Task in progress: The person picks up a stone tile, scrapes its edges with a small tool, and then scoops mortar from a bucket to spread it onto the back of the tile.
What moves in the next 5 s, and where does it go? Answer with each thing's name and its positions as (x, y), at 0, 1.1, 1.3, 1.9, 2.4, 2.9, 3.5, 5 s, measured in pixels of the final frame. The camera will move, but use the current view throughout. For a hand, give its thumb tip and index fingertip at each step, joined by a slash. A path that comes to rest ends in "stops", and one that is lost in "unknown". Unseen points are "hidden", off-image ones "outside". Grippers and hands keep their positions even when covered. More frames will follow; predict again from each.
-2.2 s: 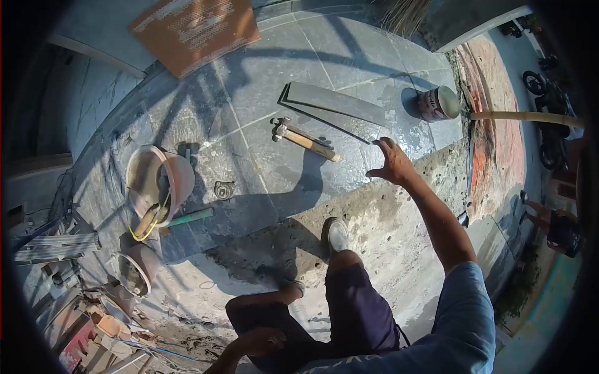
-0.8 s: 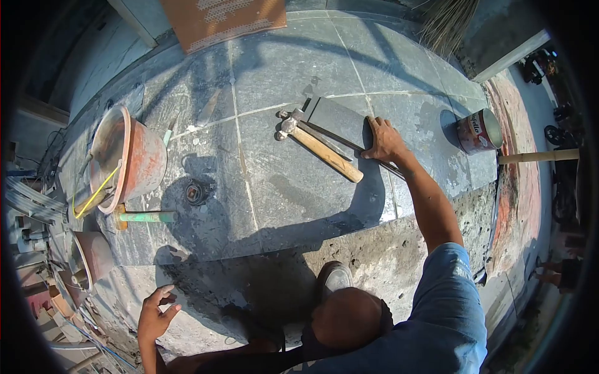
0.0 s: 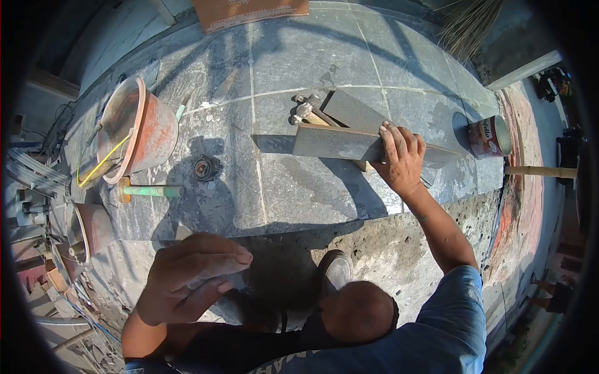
long grey stone tile: (365, 146) (319, 175) (330, 169) (267, 194) (235, 235) (245, 236) (187, 269) (190, 257)
right hand: (376, 162)/(383, 124) (363, 179)/(359, 99) (335, 184)/(360, 99) (282, 216)/(278, 163) (268, 246)/(249, 201) (277, 256)/(258, 214) (212, 269)/(198, 253) (234, 255)/(233, 251)

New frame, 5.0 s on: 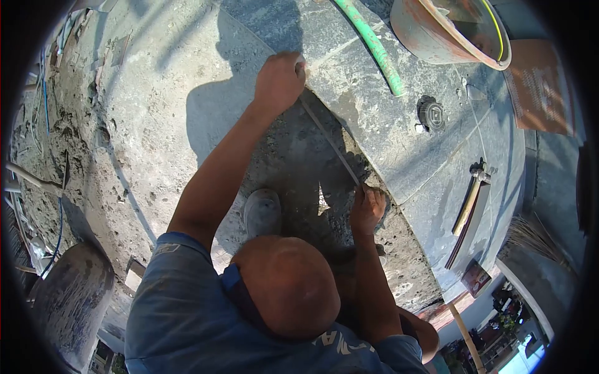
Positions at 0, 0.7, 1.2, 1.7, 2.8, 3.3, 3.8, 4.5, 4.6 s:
long grey stone tile: (332, 145) (344, 144) (347, 175) (340, 186) (321, 187) stops
small flat scraping tool: (476, 93) (476, 93) (476, 93) (476, 93) (487, 125) (344, 85) (340, 47) (329, 63) (285, 101)
left hand: (301, 69)/(298, 65) (314, 81)/(306, 75) (338, 165)/(348, 159) (323, 180)/(337, 174) (343, 188)/(350, 166) (336, 98)/(332, 94) (326, 52)/(324, 46) (306, 72)/(308, 66) (268, 95)/(268, 91)
right hand: (359, 187)/(363, 184) (367, 192)/(374, 179) (373, 205)/(375, 194) (414, 198)/(429, 187) (479, 121)/(482, 129) (380, 116)/(379, 115) (388, 143)/(402, 138) stops

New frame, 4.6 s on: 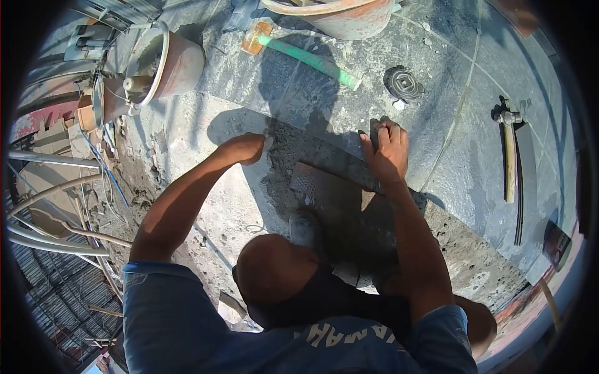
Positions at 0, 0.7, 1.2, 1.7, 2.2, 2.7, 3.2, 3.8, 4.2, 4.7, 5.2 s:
small flat scraping tool: (267, 143) (285, 83) (271, 95) (248, 146) (269, 168) (275, 101) (258, 171) (447, 170) (399, 225) (449, 207) (489, 189)
left hand: (252, 145)/(254, 141) (277, 95)/(276, 90) (265, 106)/(262, 102) (244, 158)/(245, 151) (256, 172)/(259, 168) (270, 110)/(270, 104) (252, 181)/(253, 179) (383, 223)/(383, 212) (361, 221)/(361, 214) (370, 184)/(373, 168) (375, 176)/(370, 140)
right hand: (365, 138)/(379, 126) (363, 137)/(375, 124) (361, 138)/(376, 124) (362, 135)/(375, 123) (360, 137)/(373, 125) (359, 137)/(373, 125) (361, 139)/(376, 126) (444, 175)/(451, 174) (401, 234)/(405, 225) (402, 249)/(403, 240) (481, 195)/(494, 191)

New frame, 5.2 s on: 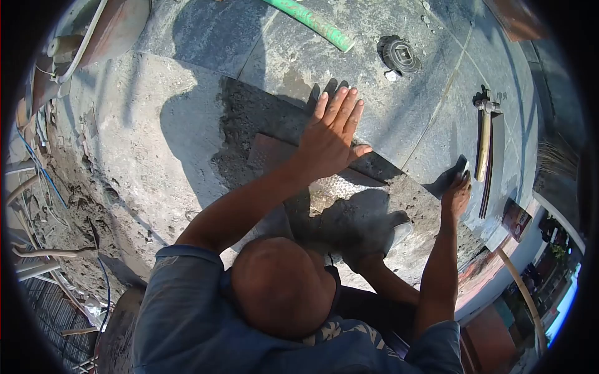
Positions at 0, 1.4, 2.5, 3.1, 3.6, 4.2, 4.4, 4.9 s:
long grey stone tile: (318, 176) (307, 149) (304, 138) (412, 114) (511, 210) (520, 220) (521, 218) (522, 214)
small flat scraping tool: (463, 168) (460, 185) (460, 185) (460, 185) (465, 174) (488, 177) (540, 221) (535, 169)
left hand: (367, 154)/(364, 112) (238, 118)/(238, 117) (219, 106)/(219, 96) (412, 62)/(412, 33) (532, 275)/(542, 268) (530, 282)/(541, 282) (532, 279)/(542, 281) (535, 273)/(545, 275)
right hand: (457, 174)/(468, 171) (387, 176)/(380, 177) (394, 177)/(390, 173) (460, 165)/(460, 161) (460, 188)/(468, 186) (484, 191)/(490, 188) (534, 240)/(543, 231) (535, 184)/(526, 181)

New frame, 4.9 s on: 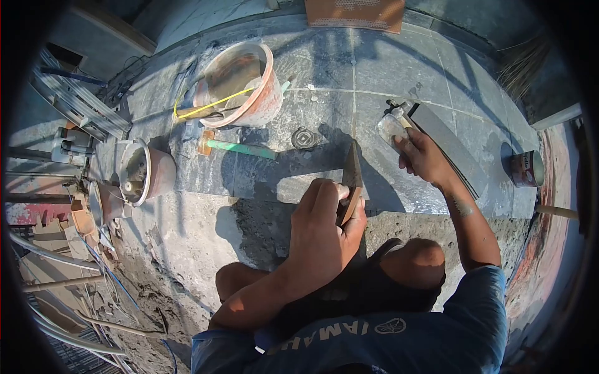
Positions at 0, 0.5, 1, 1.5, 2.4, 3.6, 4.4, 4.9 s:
long grey stone tile: (352, 178) (352, 189) (355, 193) (358, 195) (355, 205) (362, 196) (342, 203) (347, 204)
small flat scraping tool: (393, 131) (357, 140) (347, 160) (361, 142) (378, 151) (429, 132) (409, 172) (394, 176)
left hand: (358, 203)/(346, 197) (341, 224)/(334, 211) (350, 227)/(342, 209) (350, 234)/(346, 214) (351, 237)/(345, 223) (360, 221)/(352, 203) (361, 201)/(351, 182) (344, 185)/(322, 190)
right hand: (396, 141)/(399, 145) (357, 142)/(365, 147) (352, 166)/(362, 175) (361, 142)/(372, 149) (385, 170)/(390, 178) (434, 147)/(429, 161) (410, 181)/(410, 181) (397, 182)/(395, 185)

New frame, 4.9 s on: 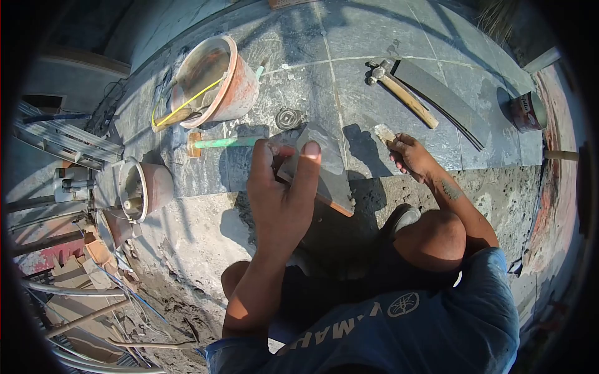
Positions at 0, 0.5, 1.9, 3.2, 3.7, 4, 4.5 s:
long grey stone tile: (323, 168) (334, 164) (287, 157) (321, 179) (299, 175) (247, 187) (289, 191)
small flat scraping tool: (386, 137) (355, 134) (348, 163) (381, 151) (415, 147) (397, 135) (397, 140)
left hand: (312, 147)/(293, 160) (330, 213)/(298, 172) (271, 191)/(257, 175) (339, 234)/(326, 205) (319, 229)/(302, 198) (250, 229)/(239, 205) (246, 237)/(248, 231)
right hand: (390, 142)/(389, 146) (356, 138)/(355, 143) (363, 187)/(356, 178) (389, 156)/(393, 161) (423, 155)/(425, 151) (405, 144)/(410, 138) (339, 125)/(347, 121)

